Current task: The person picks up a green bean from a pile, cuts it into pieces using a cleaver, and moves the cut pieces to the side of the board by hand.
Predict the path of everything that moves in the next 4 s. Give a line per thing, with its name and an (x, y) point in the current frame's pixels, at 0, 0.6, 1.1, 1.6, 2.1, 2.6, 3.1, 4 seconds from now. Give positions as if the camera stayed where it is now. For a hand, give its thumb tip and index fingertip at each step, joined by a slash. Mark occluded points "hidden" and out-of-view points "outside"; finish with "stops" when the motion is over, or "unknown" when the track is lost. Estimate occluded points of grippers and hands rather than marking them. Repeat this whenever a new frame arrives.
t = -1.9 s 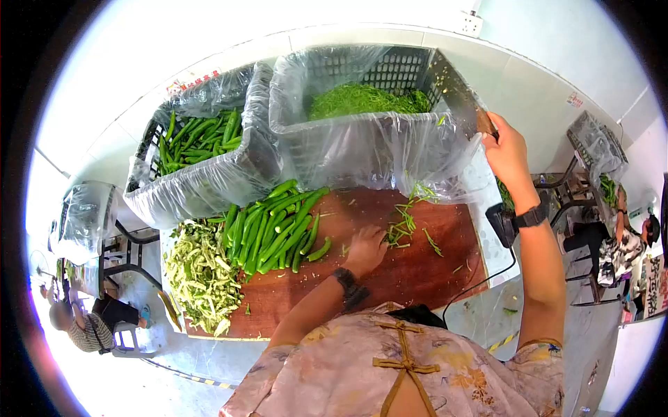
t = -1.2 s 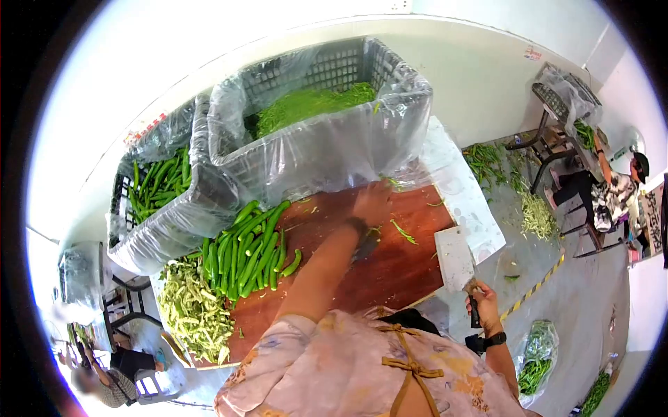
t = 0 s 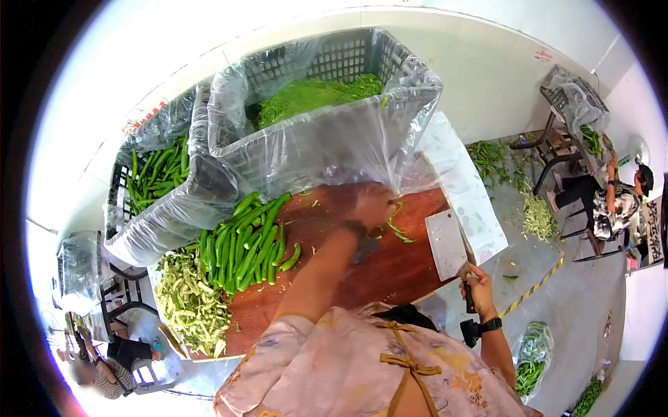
steel cleaver: (449, 248) (442, 270) (410, 249) (430, 267) (390, 249) (428, 206) (390, 89) (565, 274)
handful of thin green pepper shreds: (395, 217) (382, 227) (380, 223) (360, 233) (370, 230) (404, 173) (341, 87) hidden
left hand: (390, 202)/(390, 190) (366, 226)/(364, 205) (390, 223)/(392, 212) (346, 234)/(348, 214) (361, 232)/(371, 214) (332, 226)/(335, 212) (353, 257)/(358, 242) (359, 252)/(363, 238)
right hand: (466, 272)/(464, 262) (472, 282)/(465, 280) (438, 249)/(431, 248) (465, 264)/(459, 264) (415, 248)/(408, 245) (460, 219)/(455, 209) (432, 110)/(424, 78) (571, 329)/(581, 307)

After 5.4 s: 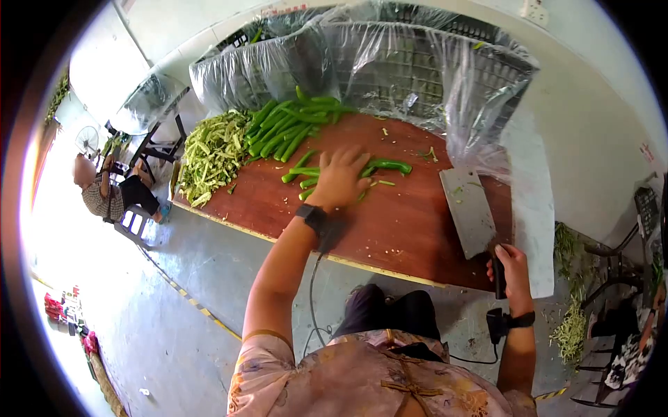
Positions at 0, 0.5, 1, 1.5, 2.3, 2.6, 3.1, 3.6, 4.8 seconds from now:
steel cleaver: (471, 217) (471, 217) (480, 217) (444, 252) (439, 264) (439, 266) (437, 267) (435, 272) (427, 272)
left hand: (368, 179)/(369, 153) (360, 212)/(368, 205) (399, 241)/(408, 230) (399, 238)/(407, 230) (398, 243)/(412, 235) (397, 241)/(412, 235) (401, 239)/(411, 236) (398, 238)/(408, 236) (393, 233)/(397, 229)
right hand: (497, 243)/(492, 245) (495, 243)/(490, 247) (498, 248)/(492, 247) (467, 297)/(462, 282) (449, 313)/(440, 308) (450, 315)/(441, 311) (449, 317)/(442, 316) (446, 320)/(440, 319) (438, 319)/(430, 321)

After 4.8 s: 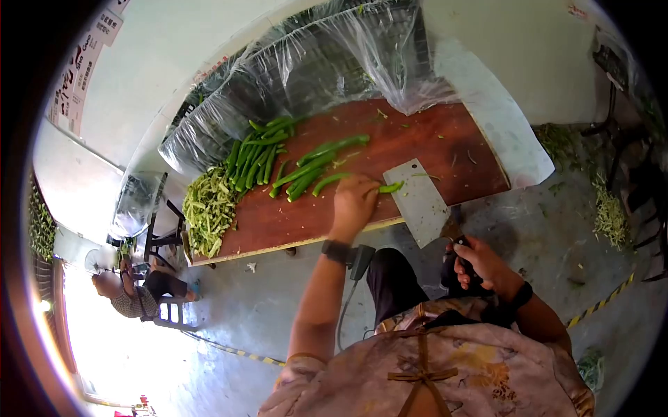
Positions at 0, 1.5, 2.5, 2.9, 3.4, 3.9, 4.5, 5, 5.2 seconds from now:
steel cleaver: (421, 205) (417, 202) (407, 197) (416, 206) (410, 209) (407, 210) (440, 185) (442, 167) (439, 152)
long green pepper: (381, 189) (386, 188) (381, 181) (384, 183) (380, 182) (381, 185) (379, 176) (404, 184) (406, 181)
left hand: (375, 188)/(377, 183) (382, 190)/(377, 186) (376, 194)/(376, 187) (379, 192)/(377, 186) (375, 190)/(374, 185) (375, 191)/(375, 187) (371, 190)/(365, 173) (398, 199)/(400, 188) (404, 194)/(405, 186)
right hand: (455, 242)/(449, 249) (453, 241)/(449, 244) (441, 234)/(440, 235) (453, 245)/(448, 239) (449, 246)/(449, 246) (443, 245)/(443, 244) (472, 230)/(469, 229) (471, 217)/(466, 212) (459, 198)/(456, 193)

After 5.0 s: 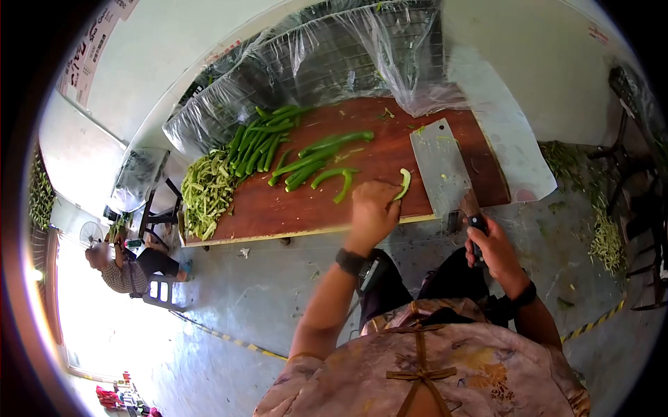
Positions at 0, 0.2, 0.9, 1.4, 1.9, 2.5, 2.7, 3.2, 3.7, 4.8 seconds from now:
steel cleaver: (444, 173) (442, 157) (426, 148) (422, 139) (421, 149) (393, 133) (390, 133) (385, 137) (446, 147) (447, 207)
right hand: (468, 226)/(463, 220) (458, 206)/(455, 200) (433, 191)/(435, 192) (428, 179)/(431, 182) (431, 191)/(435, 192) (424, 171)/(427, 170) (426, 176)/(430, 171) (427, 175)/(432, 164) (479, 200)/(481, 174) (487, 268)/(476, 246)

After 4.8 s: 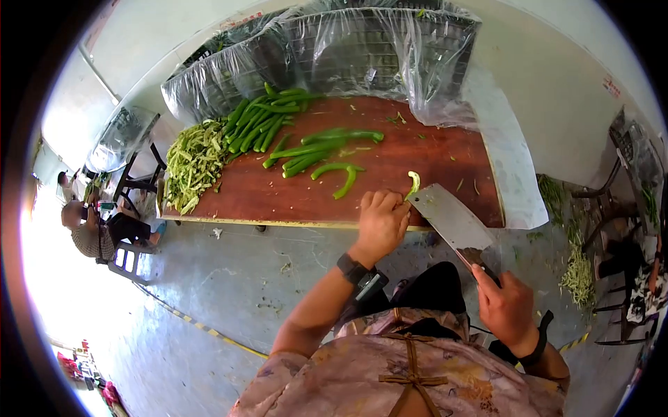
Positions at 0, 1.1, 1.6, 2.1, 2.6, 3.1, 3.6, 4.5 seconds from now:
steel cleaver: (453, 222) (447, 206) (439, 199) (443, 178) (472, 211) (471, 210) (455, 221) (450, 214)
long green pepper: (413, 187) (403, 185) (400, 181) (407, 189) (408, 193) (410, 185) stops
left hand: (406, 212)/(409, 206) (406, 212)/(410, 203) (404, 211)/(409, 203) (405, 211)/(410, 201) (398, 184)/(408, 176) (408, 206)/(405, 199) (409, 213)/(407, 200) (412, 213)/(410, 206)
right hand: (482, 285)/(476, 264) (472, 270)/(463, 245) (468, 261)/(458, 238) (470, 228)/(467, 207) (493, 271)/(494, 251) (490, 273)/(491, 252) (483, 280)/(480, 262) (475, 282)/(468, 257)

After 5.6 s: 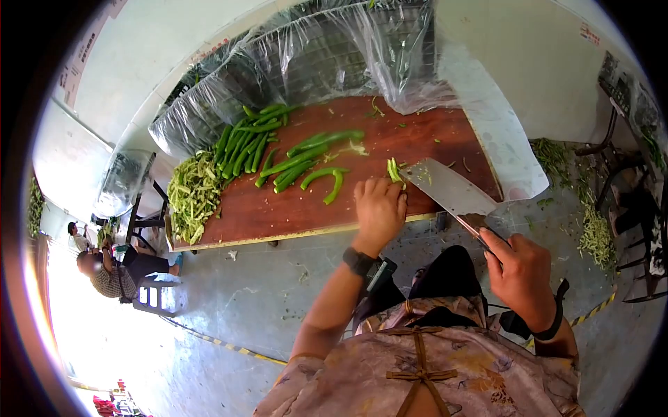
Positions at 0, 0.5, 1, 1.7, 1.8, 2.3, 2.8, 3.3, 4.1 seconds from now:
steel cleaver: (449, 192) (454, 197) (448, 191) (443, 190) (440, 189) (421, 166) (439, 161) (446, 145) (444, 146)
long green pepper: (395, 172) (400, 169) (400, 168) (397, 169) (395, 169) (397, 176) (398, 176) (400, 163) (414, 150)
left hand: (404, 194)/(402, 185) (407, 195)/(405, 190) (407, 194)/(407, 187) (407, 194)/(405, 191) (407, 194)/(405, 191) (406, 195)/(407, 185) (407, 194)/(402, 186) (407, 179)/(403, 178) (339, 177)/(332, 171)
right hand: (489, 251)/(483, 228) (492, 255)/(484, 232) (476, 248)/(466, 225) (476, 250)/(466, 226) (470, 247)/(462, 226) (449, 212)/(441, 190) (474, 208)/(471, 188) stops

